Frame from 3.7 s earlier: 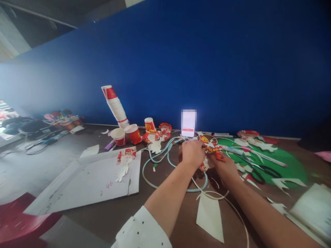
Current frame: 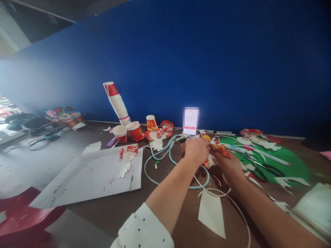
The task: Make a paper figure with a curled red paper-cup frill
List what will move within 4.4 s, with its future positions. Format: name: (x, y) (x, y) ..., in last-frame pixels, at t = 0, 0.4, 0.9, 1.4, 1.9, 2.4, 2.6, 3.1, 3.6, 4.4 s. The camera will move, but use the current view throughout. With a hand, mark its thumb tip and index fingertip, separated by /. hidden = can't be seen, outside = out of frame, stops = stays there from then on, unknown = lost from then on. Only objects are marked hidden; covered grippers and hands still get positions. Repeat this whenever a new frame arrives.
left hand: (209, 147)/(209, 148) (208, 144)/(207, 145) (211, 148)/(214, 137) (212, 147)/(214, 144) (213, 148)/(215, 138) (216, 146)/(218, 143) (214, 146)/(216, 145) (212, 145)/(212, 145) (212, 146)/(213, 145) (210, 146)/(207, 149)

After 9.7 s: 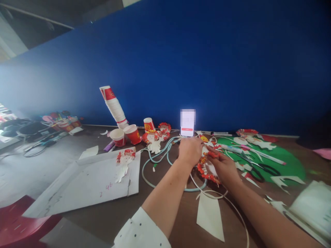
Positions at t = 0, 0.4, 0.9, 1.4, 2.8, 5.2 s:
left hand: (203, 144)/(201, 146) (204, 145)/(204, 148) (206, 144)/(206, 143) (206, 145)/(206, 146) (207, 146)/(206, 148) (208, 150)/(213, 149)
right hand: (207, 154)/(206, 147) (208, 154)/(207, 147) (208, 153)/(208, 146) (209, 153)/(208, 146) (210, 153)/(209, 147) (217, 158)/(212, 152)

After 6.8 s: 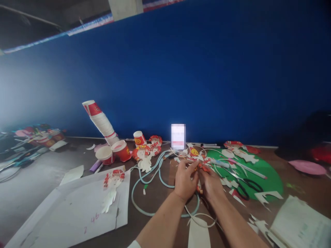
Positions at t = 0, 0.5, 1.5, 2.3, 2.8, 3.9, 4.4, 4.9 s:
paper figure with red frill: (200, 176) (199, 177) (198, 176) (198, 177) (197, 175) (197, 175) (196, 168) (194, 167)
left hand: (196, 173)/(200, 161) (193, 173)/(199, 161) (193, 173)/(197, 165) (188, 167)/(189, 159) unknown
right hand: (199, 166)/(196, 161) (197, 167)/(198, 161) (197, 168)/(197, 159) (198, 165)/(196, 161) (197, 168)/(197, 162) (198, 169)/(197, 159) (202, 167)/(205, 155) (197, 168)/(198, 158)

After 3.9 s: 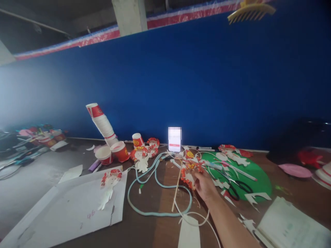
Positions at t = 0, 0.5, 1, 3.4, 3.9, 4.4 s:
paper figure with red frill: (190, 174) (190, 167) (188, 167) (190, 170) (188, 167) (190, 165)
right hand: (191, 168)/(191, 159) (195, 166)/(199, 155) (191, 167)/(192, 159) unknown

